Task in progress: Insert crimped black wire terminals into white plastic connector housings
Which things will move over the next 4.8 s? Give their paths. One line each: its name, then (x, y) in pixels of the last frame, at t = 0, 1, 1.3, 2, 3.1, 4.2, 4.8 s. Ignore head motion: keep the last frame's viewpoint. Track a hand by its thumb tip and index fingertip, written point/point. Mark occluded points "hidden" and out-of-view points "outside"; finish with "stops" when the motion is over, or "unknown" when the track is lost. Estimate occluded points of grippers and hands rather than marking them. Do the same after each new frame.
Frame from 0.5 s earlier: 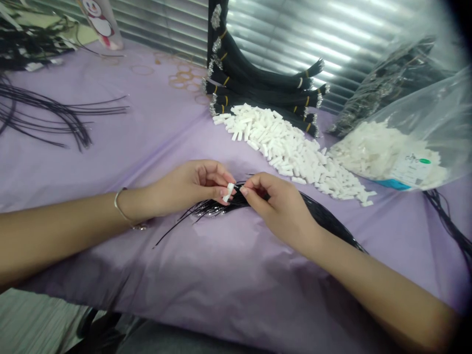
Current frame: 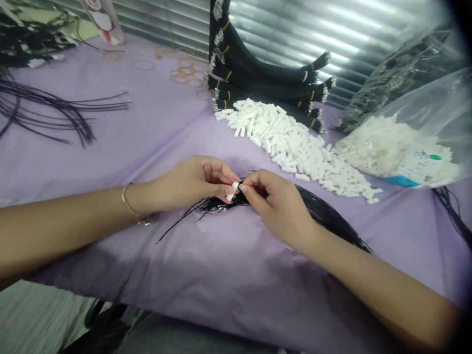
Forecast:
white plastic connector housing: (232, 191) (229, 182) (229, 184) (232, 188) (228, 174) (229, 186) (230, 191)
single black crimped wire: (240, 185) (250, 177) (241, 179) (243, 180) (249, 174) (249, 179) (249, 180)
single black crimped wire: hidden hidden (243, 185) (241, 185) (246, 176) hidden hidden
left hand: (238, 193)/(238, 188) (235, 183)/(234, 177) (234, 184)/(236, 178) (238, 192)/(244, 184) (226, 180)/(242, 164) (237, 189)/(235, 190) (239, 195)/(241, 196)
right hand: (245, 188)/(245, 192) (241, 204)/(238, 209) (249, 191)/(249, 195) (247, 189)/(248, 198) (237, 203)/(235, 205) (247, 205)/(249, 212) (248, 203)/(251, 213)

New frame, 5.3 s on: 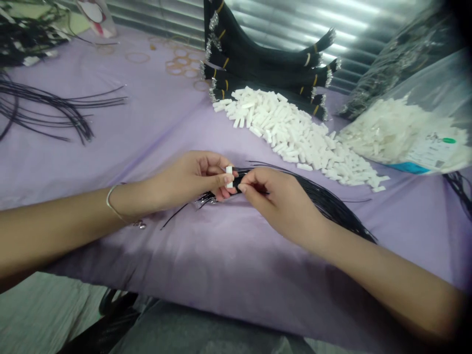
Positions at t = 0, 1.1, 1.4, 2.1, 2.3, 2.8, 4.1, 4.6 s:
white plastic connector housing: (229, 177) (226, 173) (226, 174) (228, 173) (224, 164) (225, 165) (227, 177) (228, 182)
single black crimped wire: (243, 168) (238, 166) (239, 167) (237, 166) (242, 159) (238, 160) hidden hidden
single black crimped wire: (238, 187) (237, 181) (236, 181) (234, 179) (237, 172) hidden hidden hidden
left hand: (239, 179)/(237, 180) (234, 176)/(236, 176) (233, 178)/(236, 179) (234, 177)/(235, 179) (232, 167)/(231, 171) (233, 166)/(230, 173) (234, 181)/(234, 185) (234, 187)/(235, 191)
right hand: (245, 187)/(244, 191) (245, 182)/(245, 184) (242, 183)/(243, 187) (239, 181)/(240, 184) (240, 190)/(238, 187) (238, 195)/(238, 196) (253, 182)/(258, 189) (247, 182)/(248, 190)

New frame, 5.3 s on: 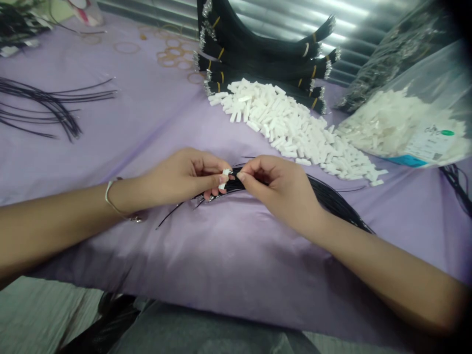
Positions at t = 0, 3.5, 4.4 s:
loose bundle of black crimped wires: (311, 187) (285, 179) (297, 179)
left hand: (232, 182)/(234, 187) (264, 198)/(273, 166) (253, 173)/(254, 177)
right hand: (243, 176)/(242, 182) (314, 191)/(298, 170) (329, 194)/(325, 183)

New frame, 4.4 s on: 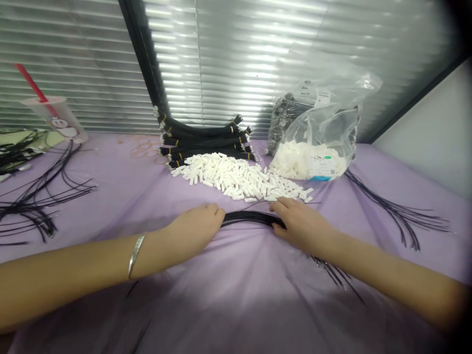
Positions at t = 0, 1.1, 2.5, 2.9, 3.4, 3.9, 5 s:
loose bundle of black crimped wires: (249, 216) (243, 216) (235, 220) (232, 221) (236, 219) (242, 218) (247, 218)
left hand: (211, 223)/(216, 225) (192, 220)/(202, 214) unknown
right hand: (275, 222)/(271, 213) (270, 206)/(273, 209) (259, 225)/(256, 217) (259, 225)/(256, 218) (264, 220)/(260, 211) (271, 213)/(269, 206) (271, 223)/(266, 214)

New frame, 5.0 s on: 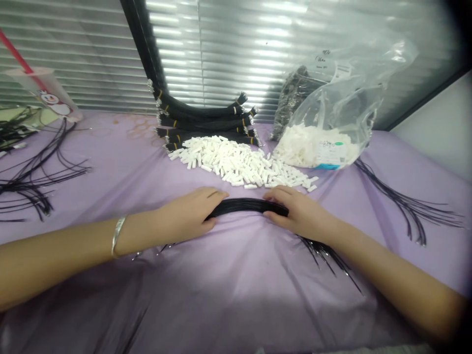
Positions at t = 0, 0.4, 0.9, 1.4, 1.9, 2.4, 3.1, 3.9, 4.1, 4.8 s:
white plastic connector housing: hidden hidden hidden (216, 191) (186, 185) (193, 195) (194, 193) (196, 197) stops
loose bundle of black crimped wires: (245, 205) (250, 206) (256, 204) (217, 217) stops
single black crimped wire: hidden hidden hidden hidden hidden (202, 210) (206, 198) (206, 203) stops
left hand: (217, 216)/(229, 197) (226, 207)/(238, 196) (234, 207)/(245, 200) (211, 198)/(216, 188) (190, 183)/(186, 184) (197, 193)/(200, 193) (198, 191)/(199, 191) (200, 195)/(200, 194) stops
right hand: (269, 211)/(265, 202) (275, 213)/(270, 208) (269, 195)/(266, 192) (218, 193)/(221, 198) (203, 221)/(205, 225) (204, 211)/(206, 214) (209, 198)/(212, 205) (210, 205)/(214, 210) stops

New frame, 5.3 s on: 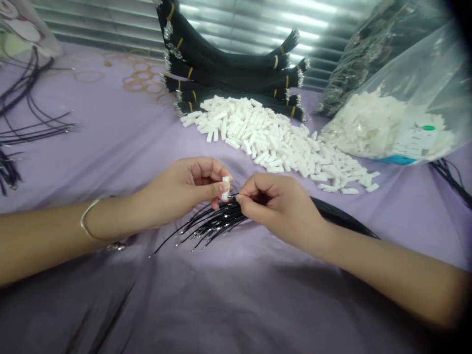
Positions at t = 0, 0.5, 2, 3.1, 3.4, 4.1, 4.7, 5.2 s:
single black crimped wire: (235, 196) (234, 196) (237, 191) (235, 193) (238, 189) (234, 189) (238, 188) (240, 176)
left hand: (234, 190)/(232, 187) (235, 192)/(231, 187) (231, 184)/(229, 179) (232, 186)/(229, 182) (233, 181)/(229, 179) (231, 180)/(229, 177) (231, 181)/(230, 178) (232, 183)/(236, 181)
right hand: (243, 202)/(248, 209) (243, 197)/(246, 208) (241, 213)/(240, 217) (245, 200)/(246, 206) (243, 197)/(240, 197) (240, 223)/(239, 227) (231, 230)/(231, 235) (249, 181)/(252, 190)

